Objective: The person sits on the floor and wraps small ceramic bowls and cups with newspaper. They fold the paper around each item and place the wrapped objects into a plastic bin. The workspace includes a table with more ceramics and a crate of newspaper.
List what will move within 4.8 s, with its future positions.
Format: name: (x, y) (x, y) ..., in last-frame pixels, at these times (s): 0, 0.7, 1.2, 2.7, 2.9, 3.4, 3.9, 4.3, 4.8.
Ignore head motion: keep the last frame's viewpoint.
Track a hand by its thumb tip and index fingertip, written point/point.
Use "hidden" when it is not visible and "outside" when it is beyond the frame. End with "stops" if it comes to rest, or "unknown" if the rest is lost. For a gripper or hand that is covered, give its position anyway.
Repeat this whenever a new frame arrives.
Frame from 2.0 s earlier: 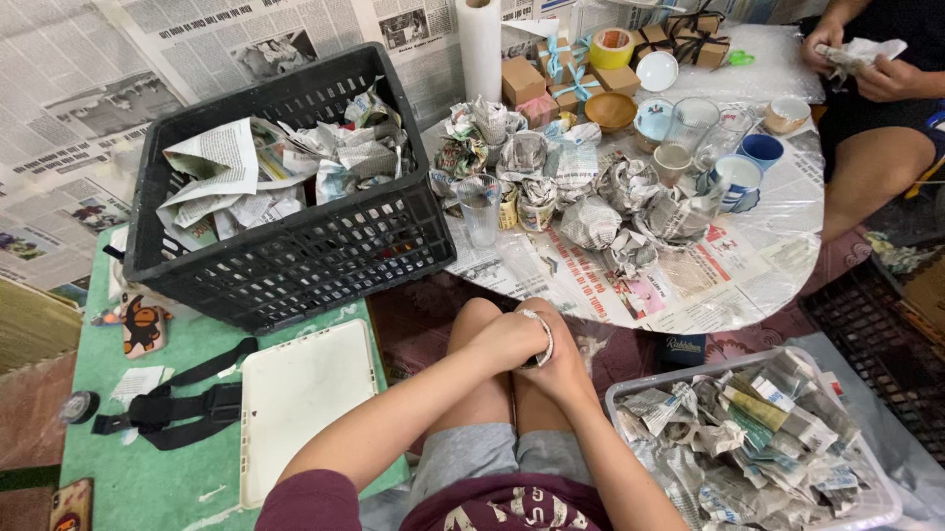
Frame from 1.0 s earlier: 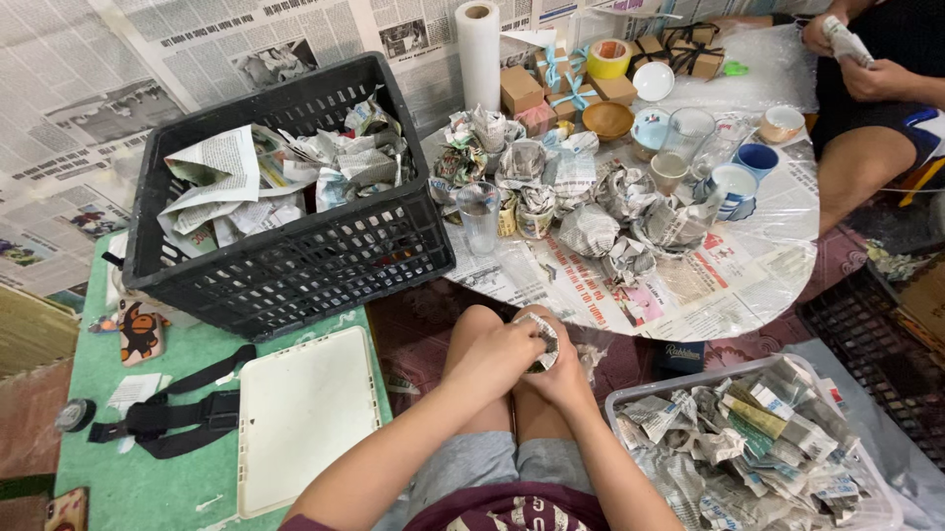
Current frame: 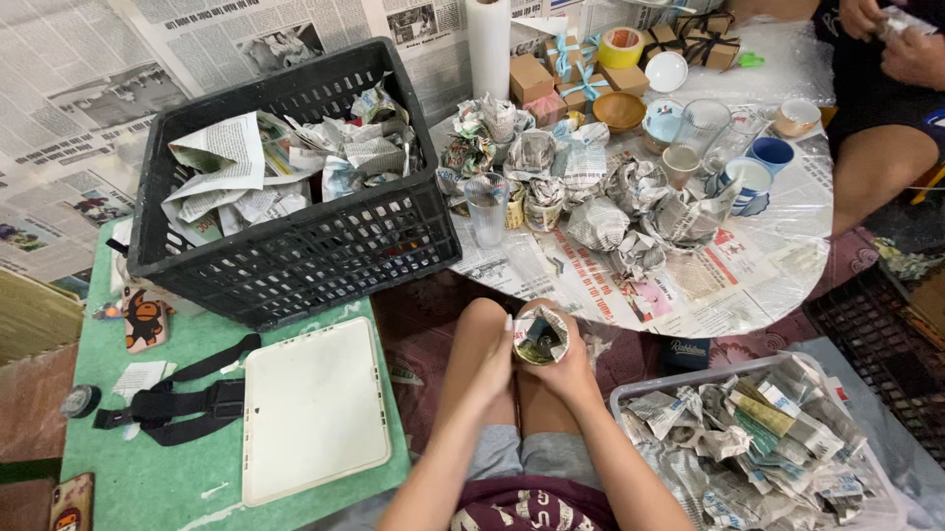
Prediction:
newspaper-wrapped cup: (540, 336) (642, 259) (637, 236) (641, 239) (636, 240) (643, 234) stops
blue and white ceramic cup: (747, 178) (747, 178) (747, 178) (747, 178) (747, 178) (747, 178) (737, 180) (760, 155) (560, 243)
left hand: (507, 320)/(517, 321) (627, 248)/(618, 226) (649, 243)/(615, 212) (623, 270)/(615, 250) (617, 269)/(612, 256) (614, 257)/(591, 243) (651, 252)/(645, 225) (615, 255)/(611, 232) (534, 257)/(531, 243)
right hand: (521, 357)/(553, 310) (612, 275)/(653, 242) (629, 253)/(657, 222) (631, 256)/(665, 234) (630, 255)/(662, 233) (736, 222)/(748, 207) (718, 201)/(741, 191) (729, 186)/(748, 181) (559, 267)/(569, 253)

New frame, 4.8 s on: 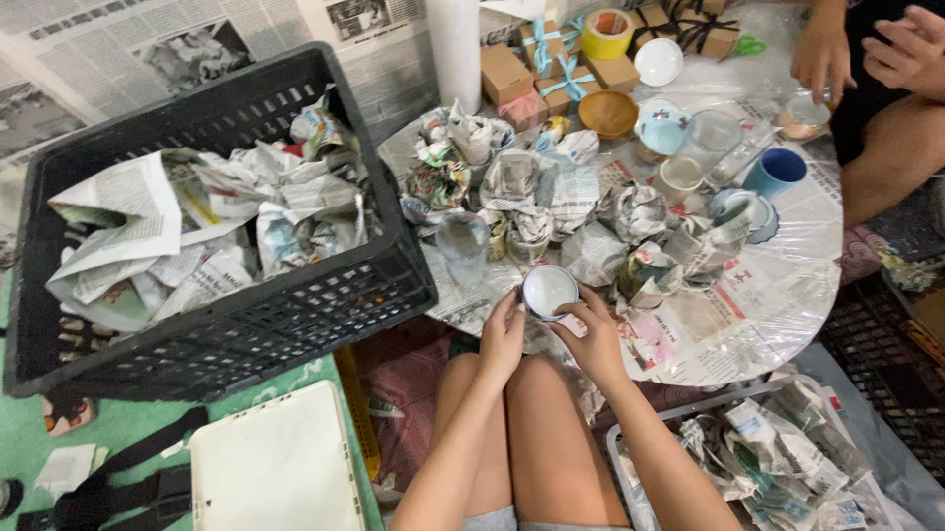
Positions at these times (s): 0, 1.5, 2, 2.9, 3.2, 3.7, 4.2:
newspaper sheet with blue logo: hidden (329, 204) (301, 177) (306, 151) (303, 165) (299, 188) (306, 134)
crumpled newspaper with blue patch: (301, 229) hidden hidden (267, 209) (294, 183) (195, 151) (165, 164)
left hand: (521, 308)/(516, 289) (315, 225)/(320, 192) (298, 221)/(281, 210) (225, 160)/(223, 164) (264, 189)/(238, 151) (148, 161)/(146, 159) (253, 180)/(199, 133)
right hand: (551, 327)/(561, 309) (348, 228)/(330, 186) (335, 189)/(333, 176) (289, 235)/(299, 187) (323, 172)/(318, 162) (326, 167)/(316, 145) (365, 123)/(362, 114)

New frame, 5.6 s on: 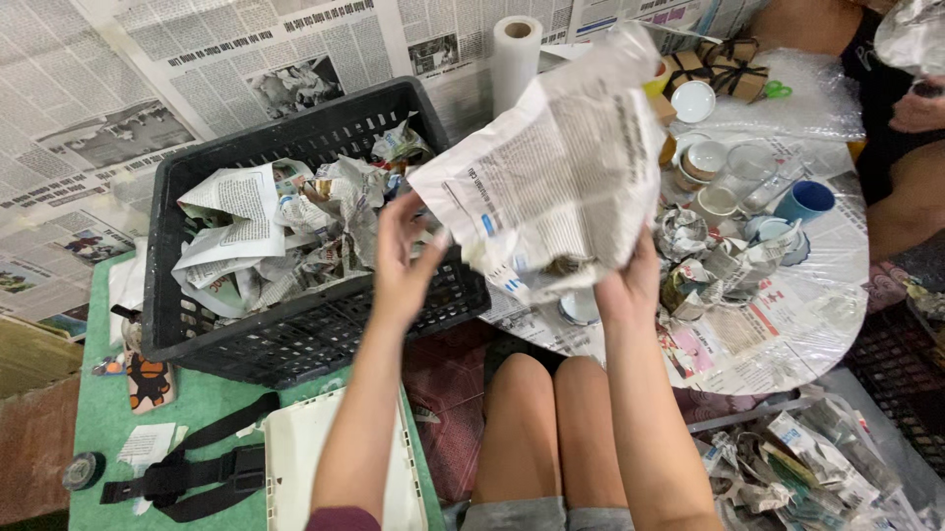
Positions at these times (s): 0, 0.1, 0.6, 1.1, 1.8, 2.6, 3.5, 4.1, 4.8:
newspaper sheet with blue logo: (549, 177) (555, 226) (574, 336) (572, 381) (566, 406) (556, 400) (580, 417) (588, 429) (574, 385)
left hand: (443, 241)/(416, 204) (475, 290)/(435, 236) (573, 414)/(560, 388) (509, 401)/(510, 392) (514, 409)/(479, 400) (484, 385)/(475, 383) (568, 503)/(566, 451) (565, 479)/(563, 420) (602, 470)/(611, 401)
right hand: (644, 222)/(625, 200) (665, 249)/(646, 227) (665, 366)/(676, 359) (667, 413)/(680, 399) (644, 442)/(641, 405) (630, 401)/(631, 387) (655, 388)/(657, 384) (634, 389)/(635, 376) (619, 323)/(623, 303)

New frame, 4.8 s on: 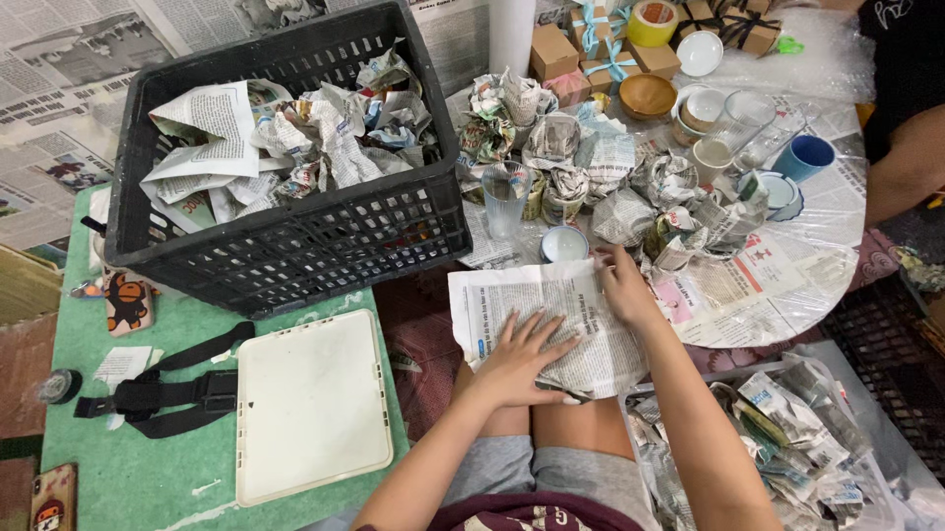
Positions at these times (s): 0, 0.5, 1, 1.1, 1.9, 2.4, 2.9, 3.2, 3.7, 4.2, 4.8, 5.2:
blue and white ceramic cup: (565, 246) (571, 245) (596, 270) (577, 297) (530, 326) (526, 325) (536, 323) (542, 321) hidden hidden hidden hidden
newspaper sheet with blue logo: (546, 324) (540, 330) (536, 330) (532, 331) (532, 334) (540, 333) (558, 342) (569, 341) (542, 330) (527, 332) (531, 326) (532, 319)
left hand: (566, 403)/(579, 338) (562, 403)/(578, 347) (560, 405)/(574, 347) (558, 404)/(572, 349) (481, 365)/(433, 315) (507, 356)/(488, 303) (530, 355)/(530, 335) (530, 351)/(529, 333) (529, 354)/(529, 339) (496, 341)/(509, 314) (506, 358)/(521, 346) (516, 344)/(520, 332)
right hand: (595, 267)/(601, 249) (581, 255)/(584, 247) (618, 285)/(614, 261) (601, 307)/(591, 282) (556, 327)/(549, 315) (549, 334)/(546, 319) (558, 336)/(553, 312) (621, 344)/(638, 325) (567, 345)/(556, 326) (558, 380)/(542, 342) (551, 354)/(550, 340) (548, 347)/(551, 336)

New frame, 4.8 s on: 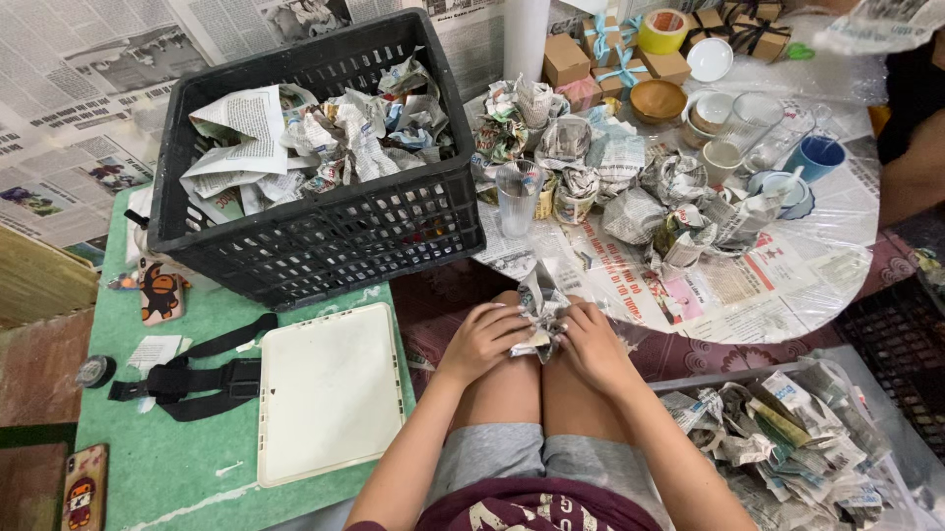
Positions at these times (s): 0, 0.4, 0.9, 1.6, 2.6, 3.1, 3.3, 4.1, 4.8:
left hand: (516, 344)/(530, 331) (525, 332)/(529, 320) (522, 334)/(525, 322) (514, 344)/(515, 330) (538, 315)/(534, 299) (532, 342)/(533, 321) (528, 339)/(528, 327) (530, 327)/(519, 278) (537, 314)/(546, 289)
right hand: (559, 340)/(559, 326) (557, 334)/(559, 323) (543, 350)/(549, 329) (543, 349)/(546, 330) (550, 351)/(551, 322) (554, 343)/(549, 322) (547, 350)/(543, 324) (560, 360)/(551, 347) (563, 360)/(552, 348)

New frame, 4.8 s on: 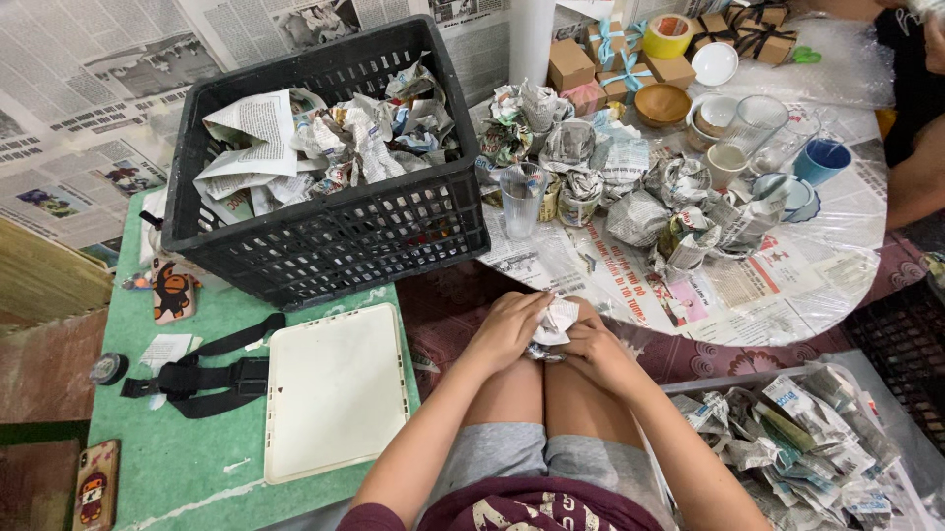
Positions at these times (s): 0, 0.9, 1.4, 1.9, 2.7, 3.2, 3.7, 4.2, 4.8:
left hand: (542, 317)/(551, 292) (530, 331)/(541, 307) (531, 331)/(534, 317) (541, 343)/(535, 334) (548, 358)/(541, 350) (556, 355)/(545, 344) (528, 354)/(527, 332) (532, 367)/(531, 352) (523, 357)/(531, 343)
right hand: (568, 363)/(557, 352) (561, 359)/(556, 349) (549, 355)/(546, 328) (555, 352)/(555, 327) (580, 344)/(584, 334) (557, 367)/(557, 339) (553, 371)/(551, 360) (545, 380)/(549, 365) (555, 375)/(549, 365)

